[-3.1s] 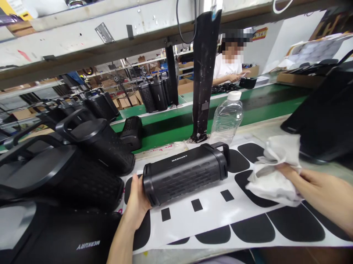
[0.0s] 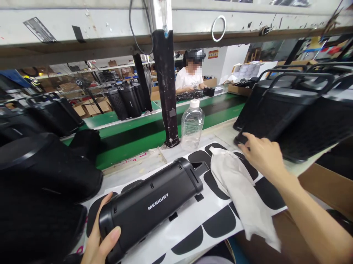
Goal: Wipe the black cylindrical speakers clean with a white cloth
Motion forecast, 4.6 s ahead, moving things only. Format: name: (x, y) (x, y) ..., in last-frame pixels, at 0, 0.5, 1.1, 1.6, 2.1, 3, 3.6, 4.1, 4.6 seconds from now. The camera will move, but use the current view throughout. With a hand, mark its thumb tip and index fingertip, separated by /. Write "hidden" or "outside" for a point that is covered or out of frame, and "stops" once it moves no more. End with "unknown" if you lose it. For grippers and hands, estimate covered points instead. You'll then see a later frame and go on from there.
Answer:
black Merkury speaker with handle: (152, 205) (154, 208) (160, 204) (159, 203) (157, 206) (151, 213) (150, 208) stops
white cloth: (242, 191) (214, 149) (186, 106) (238, 126) (221, 138) (182, 167) (200, 184) (208, 195) (206, 195)
clear plastic bottle with white cap: (192, 127) (192, 127) (191, 127) (220, 120) (212, 122) (192, 127) stops
left hand: (118, 214)/(109, 194) (118, 219)/(109, 196) (120, 228)/(109, 197) (120, 228)/(109, 197) (120, 223)/(109, 196) (118, 220)/(110, 196) (119, 218)/(111, 195) (118, 218)/(110, 195) (114, 220)/(110, 195)

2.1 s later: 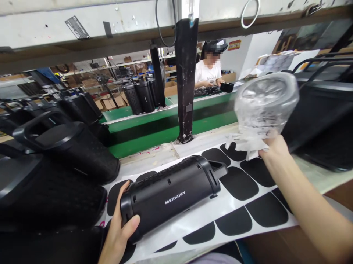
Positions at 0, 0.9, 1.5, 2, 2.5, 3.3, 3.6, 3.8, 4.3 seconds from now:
black Merkury speaker with handle: (171, 197) (165, 202) stops
white cloth: (242, 136) (199, 162) (216, 182) (224, 193) stops
clear plastic bottle with white cap: (230, 120) (211, 124) stops

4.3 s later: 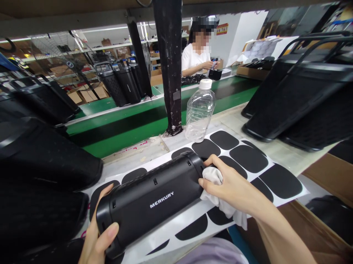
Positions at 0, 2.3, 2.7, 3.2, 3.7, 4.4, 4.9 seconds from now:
black Merkury speaker with handle: (153, 201) hidden (165, 199) (164, 195) (163, 192) (171, 195) (169, 210)
white cloth: (215, 186) (125, 239) (124, 247) (122, 261) (153, 260) (180, 221) (195, 197)
right hand: (202, 179)/(204, 171) outside unknown

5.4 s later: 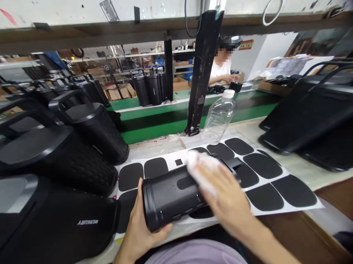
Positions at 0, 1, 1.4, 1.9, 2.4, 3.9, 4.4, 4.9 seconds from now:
black Merkury speaker with handle: (182, 192) (196, 186) (199, 193) (200, 194) hidden (170, 171) (156, 173) (152, 172)
white cloth: (203, 169) (239, 171) (251, 172) (225, 182) (190, 197) (184, 118) (211, 134) (201, 153)
left hand: (166, 219)/(139, 181) (168, 217)/(143, 174) (156, 212)/(143, 180) (168, 232)/(140, 184) unknown

